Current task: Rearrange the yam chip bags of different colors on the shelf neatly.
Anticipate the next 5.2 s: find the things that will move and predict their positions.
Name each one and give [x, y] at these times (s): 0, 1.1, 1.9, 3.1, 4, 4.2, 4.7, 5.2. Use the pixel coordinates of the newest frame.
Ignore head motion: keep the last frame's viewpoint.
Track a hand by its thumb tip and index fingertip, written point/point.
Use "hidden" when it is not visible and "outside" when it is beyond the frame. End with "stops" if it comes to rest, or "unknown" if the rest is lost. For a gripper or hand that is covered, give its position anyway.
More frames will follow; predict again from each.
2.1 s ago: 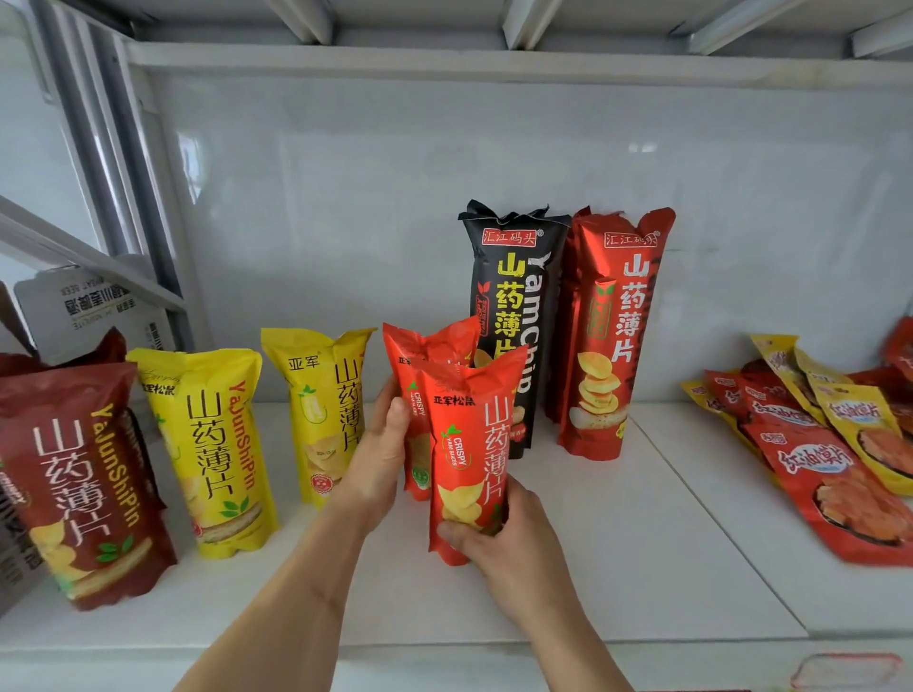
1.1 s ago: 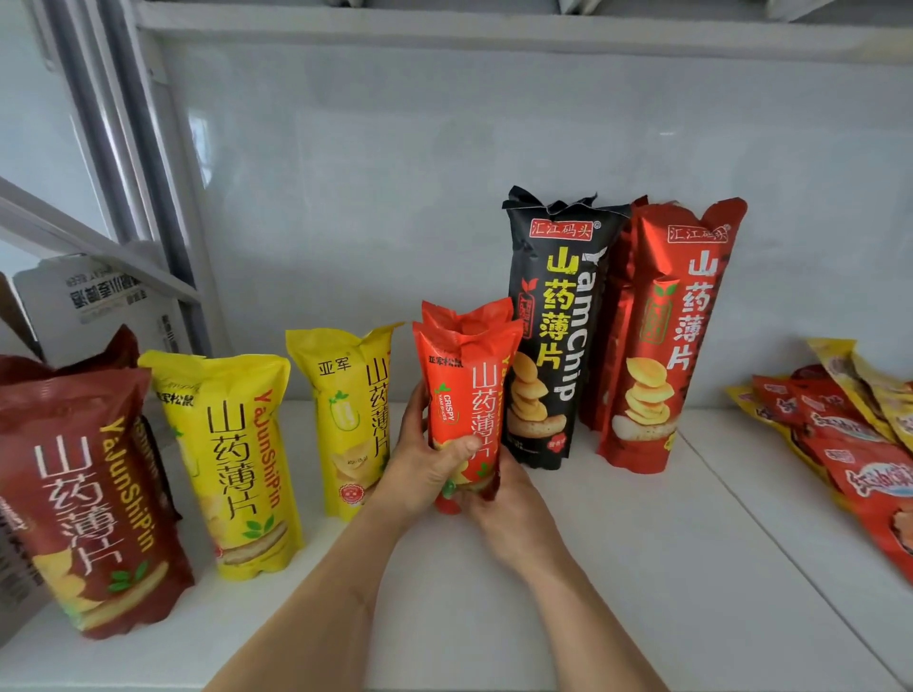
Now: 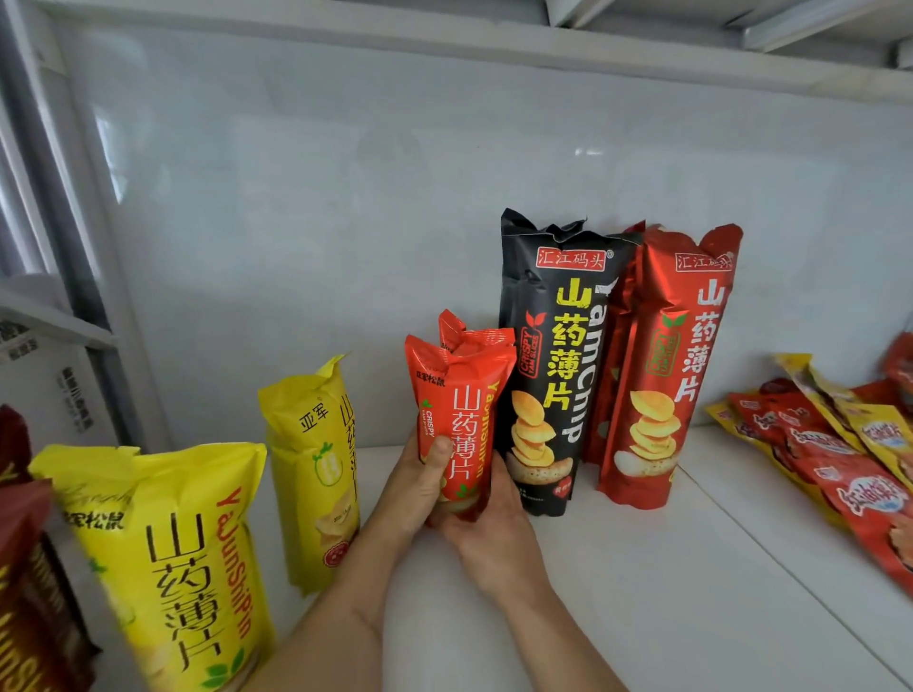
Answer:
yellow yam chip bag: [171, 571] [171, 571] [171, 571] [171, 571] [289, 483] [316, 475] [302, 483] [310, 463]
yellow yam chip bag: [314, 475] [314, 475] [314, 475] [314, 475] [436, 502] [445, 520] [404, 535] [388, 541]
left hand: [454, 438]/[454, 415] [463, 437]/[444, 407] [477, 440]/[465, 422] [240, 630]/[145, 611] [338, 520]/[240, 499] [373, 513]/[288, 475] [326, 546]/[255, 471] [351, 567]/[260, 471]
right hand: [426, 506]/[477, 440] [448, 500]/[497, 474] [467, 484]/[486, 463] [301, 539]/[373, 454] [402, 603]/[434, 527] [407, 628]/[442, 548] [337, 661]/[408, 547] [319, 663]/[391, 561]

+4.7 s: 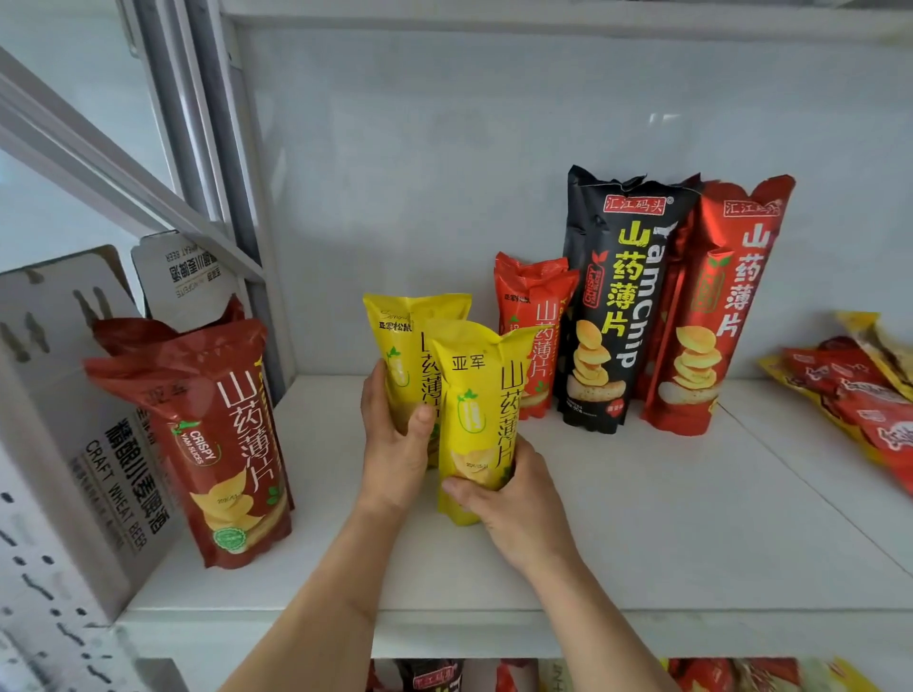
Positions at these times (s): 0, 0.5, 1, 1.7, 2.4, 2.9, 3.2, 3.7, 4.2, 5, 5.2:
yellow yam chip bag: [409, 368] [410, 361] [413, 337] [447, 284] [448, 276] [457, 272] stops
yellow yam chip bag: [479, 418] [468, 415] [456, 403] [460, 361] [455, 349] [461, 345] stops
maroon yam chip bag: [214, 442] [214, 442] [214, 442] [214, 442] [214, 442] [214, 442] [214, 442] [214, 442] [214, 442] [311, 437] [340, 432]
maroon yam chip bag: [150, 334] [150, 334] [150, 334] [150, 334] [150, 334] [150, 334] [150, 334] [150, 334] [150, 334] [203, 399] [217, 398]
left hand: [434, 396]/[380, 354] [449, 415]/[378, 361] [472, 417]/[409, 354] [466, 367]/[432, 336] [467, 366]/[438, 334] [466, 357]/[439, 332] [466, 360]/[424, 343] [407, 435]/[396, 430] [271, 481]/[268, 452] [171, 412]/[138, 404] [191, 400]/[177, 395]
right hand: [435, 485]/[481, 430] [422, 484]/[469, 438] [441, 481]/[463, 443] [445, 419]/[467, 388] [437, 403]/[480, 385] [462, 393]/[491, 397] [465, 395]/[485, 402] [427, 436]/[431, 426] [287, 499]/[307, 457] [265, 532]/[318, 444] [294, 523]/[350, 452]

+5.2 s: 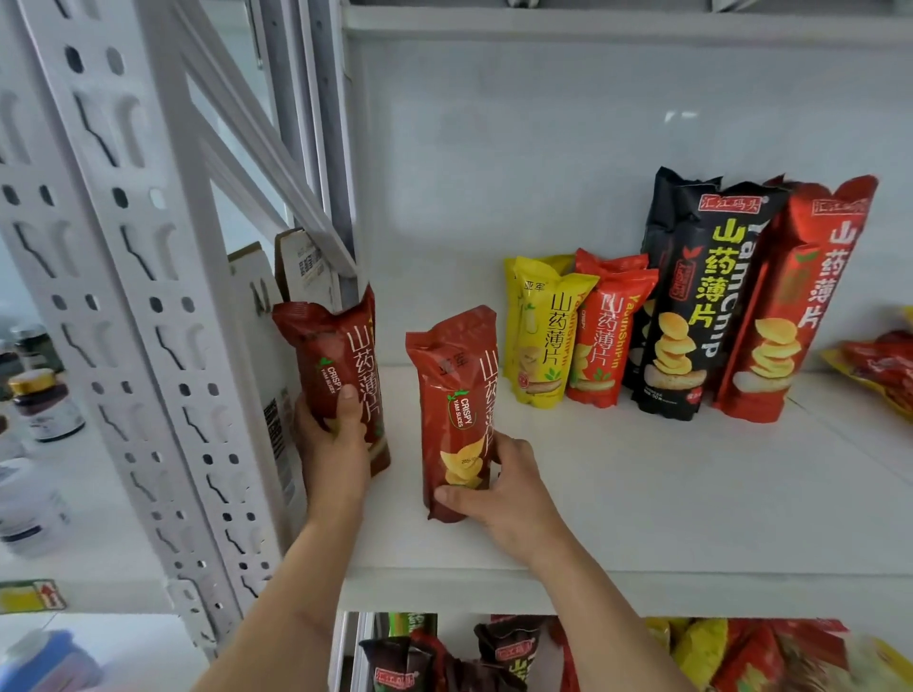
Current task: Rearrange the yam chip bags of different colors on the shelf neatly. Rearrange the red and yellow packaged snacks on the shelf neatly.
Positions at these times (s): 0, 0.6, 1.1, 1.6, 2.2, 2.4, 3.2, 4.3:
maroon yam chip bag: [458, 414] [491, 409] [494, 401] [487, 383] [479, 340] [477, 335] [480, 329] [513, 339]
maroon yam chip bag: [342, 382] [443, 346] [447, 332] [454, 292] [460, 271] [458, 267] [460, 263] hidden
left hand: [346, 381]/[311, 379] [457, 373]/[459, 372] [513, 413]/[438, 328] [514, 402]/[453, 331] [494, 358]/[450, 309] [488, 352]/[450, 312] [484, 354]/[437, 330] [798, 466]/[763, 462]
right hand: [434, 493]/[469, 432] [460, 484]/[504, 426] [460, 481]/[497, 418] [472, 465]/[494, 423] [467, 408]/[488, 381] [463, 396]/[488, 372] [480, 399]/[496, 381] [871, 480]/[867, 473]

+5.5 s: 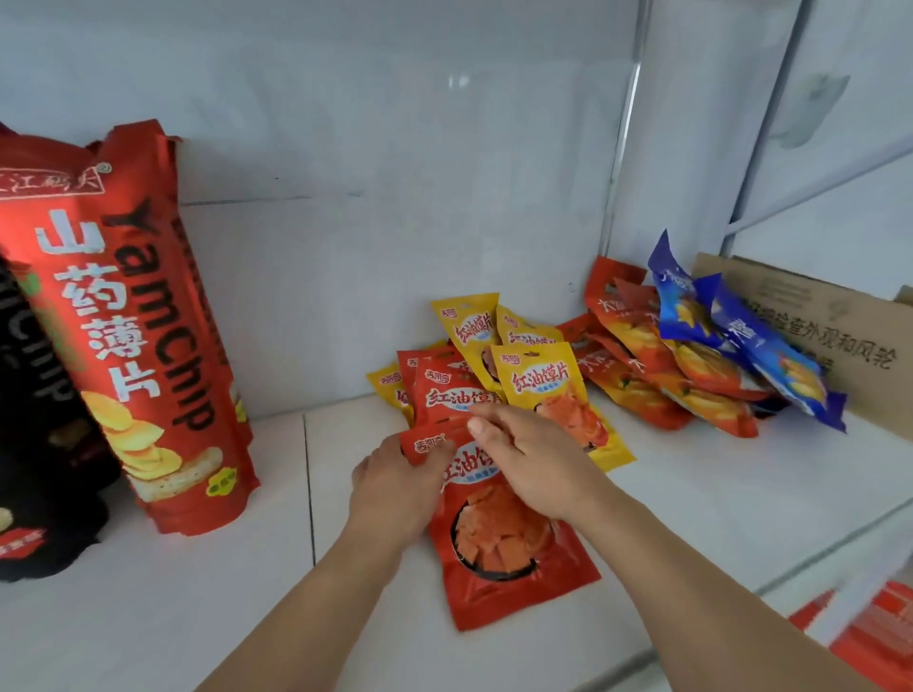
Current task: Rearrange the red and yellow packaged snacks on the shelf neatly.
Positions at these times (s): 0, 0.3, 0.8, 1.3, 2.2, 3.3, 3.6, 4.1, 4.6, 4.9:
red snack packet: [496, 521] [507, 502] [498, 470] [475, 421] [393, 435] [347, 377] [350, 376] [356, 375] [352, 376] [350, 366]
red snack packet: [456, 399] [467, 391] [445, 365] [400, 314] [323, 348] [311, 350] [318, 351] [325, 351] [323, 349] [318, 338]
red snack packet: [425, 365] [425, 365] hidden hidden [456, 387] [396, 452] [398, 455] [401, 460] [398, 459] [402, 450]
red snack packet: hidden hidden hidden hidden hidden [481, 373] [481, 373] [487, 373] [486, 367] [534, 308]
left hand: [454, 430]/[439, 449] [477, 444]/[439, 424] [447, 422]/[437, 415] [428, 380]/[426, 376] [357, 403]/[356, 403] [358, 398]/[348, 396] [358, 397]/[351, 396] [362, 399]/[357, 398] [358, 397]/[351, 397] [356, 394]/[350, 393]
right hand: [472, 420]/[467, 405] [515, 378]/[506, 401] [521, 360]/[504, 374] [462, 359]/[459, 369] [473, 385]/[481, 371] [467, 403]/[465, 410] [506, 384]/[504, 383] [514, 372]/[524, 375] [508, 366]/[514, 369] [544, 295]/[548, 298]

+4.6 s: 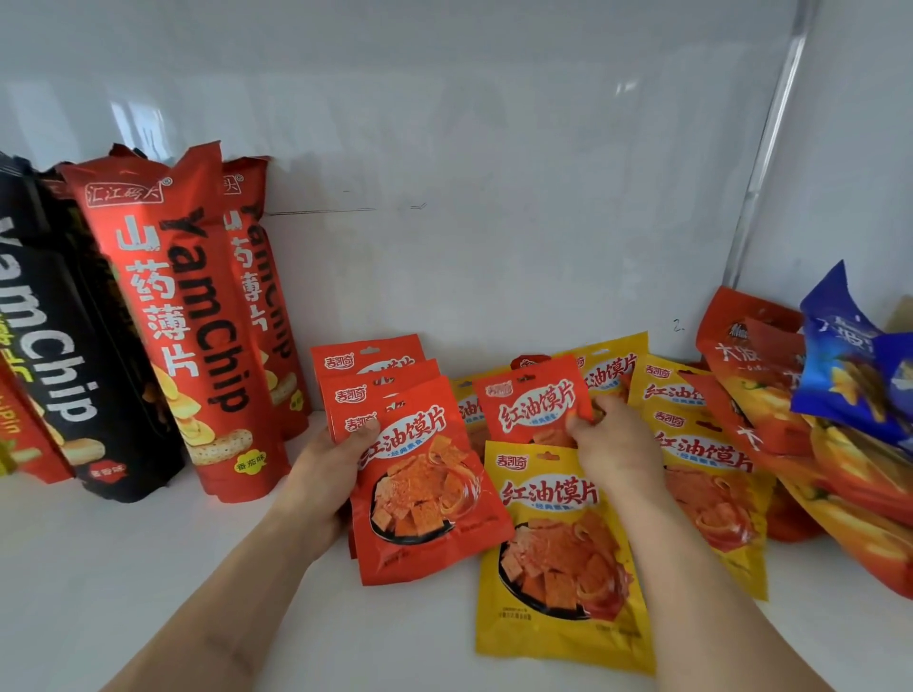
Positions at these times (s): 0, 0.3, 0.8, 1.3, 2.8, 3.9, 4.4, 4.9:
red snack packet: [374, 388] [376, 378] [362, 370] [349, 348] [364, 396] [343, 398] stops
red snack packet: [368, 357] [365, 345] [353, 339] [343, 320] [371, 379] stops
red snack packet: [421, 482] [426, 474] [393, 391] [371, 365] [361, 410] stops
red snack packet: [535, 404] [578, 345] [451, 503] [411, 481] [332, 512] [323, 517] stops
yellow snack packet: [559, 556] [559, 556] [559, 556] [559, 556] [559, 556] [584, 560] [569, 510] [584, 523]
yellow snack packet: [466, 404] [466, 404] [466, 404] [466, 404] [466, 404] [509, 424] [540, 404] [530, 413]
left hand: [380, 410]/[381, 408] [379, 407]/[380, 404] [359, 391]/[370, 401] [360, 380]/[363, 385] [342, 417]/[301, 384] [475, 417]/[446, 413] [481, 403]/[486, 424] [527, 444]/[531, 446]
right hand: [567, 408]/[578, 413] [603, 331]/[610, 335] [456, 460]/[470, 458] [422, 428]/[440, 408] [369, 461]/[403, 444] [569, 463]/[594, 430] [597, 427]/[603, 412] [602, 433]/[611, 415]

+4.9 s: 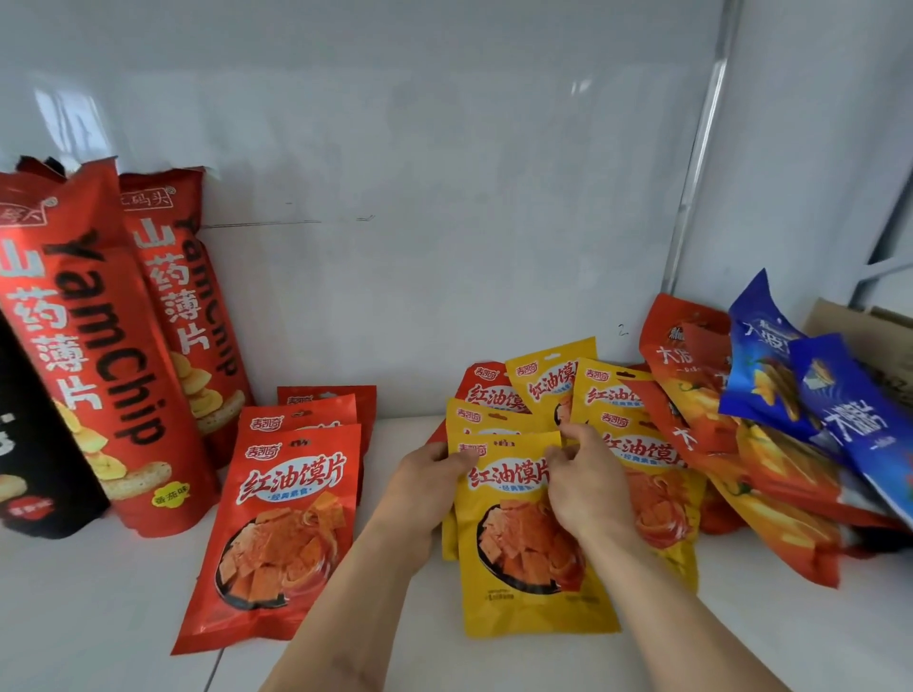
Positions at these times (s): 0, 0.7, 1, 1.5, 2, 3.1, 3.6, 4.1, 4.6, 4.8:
yellow snack packet: [528, 535] [495, 508] [476, 496] [462, 482] [454, 461] [452, 397] [436, 393] [394, 383] [409, 385] [413, 380]
yellow snack packet: [482, 422] [452, 398] [432, 383] [424, 365] [402, 346] [433, 364] [418, 362] [379, 349] [392, 352] [395, 348]
yellow snack packet: [652, 488] [601, 472] [601, 479] [573, 522] [605, 495] [488, 505] [480, 500] [451, 477] [432, 402] [431, 399]
yellow snack packet: [613, 391] [613, 391] [613, 391] [613, 391] [613, 391] [583, 426] [577, 428] [604, 381] [493, 503] [493, 502]
left hand: [480, 453]/[484, 454] [437, 422]/[450, 426] [415, 410]/[431, 423] [397, 399]/[418, 410] [382, 387]/[399, 397] [430, 416]/[439, 413] [412, 415]/[424, 409] [374, 400]/[392, 402] [382, 388]/[400, 397] [431, 399]/[416, 399]
right hand: [552, 439]/[561, 420] [582, 459]/[598, 431] [565, 472]/[651, 429] [592, 455]/[624, 425] [637, 409]/[632, 403] [571, 444]/[606, 428] [573, 449]/[622, 396] [594, 412]/[646, 360] [500, 517]/[505, 439] [496, 513]/[500, 444]

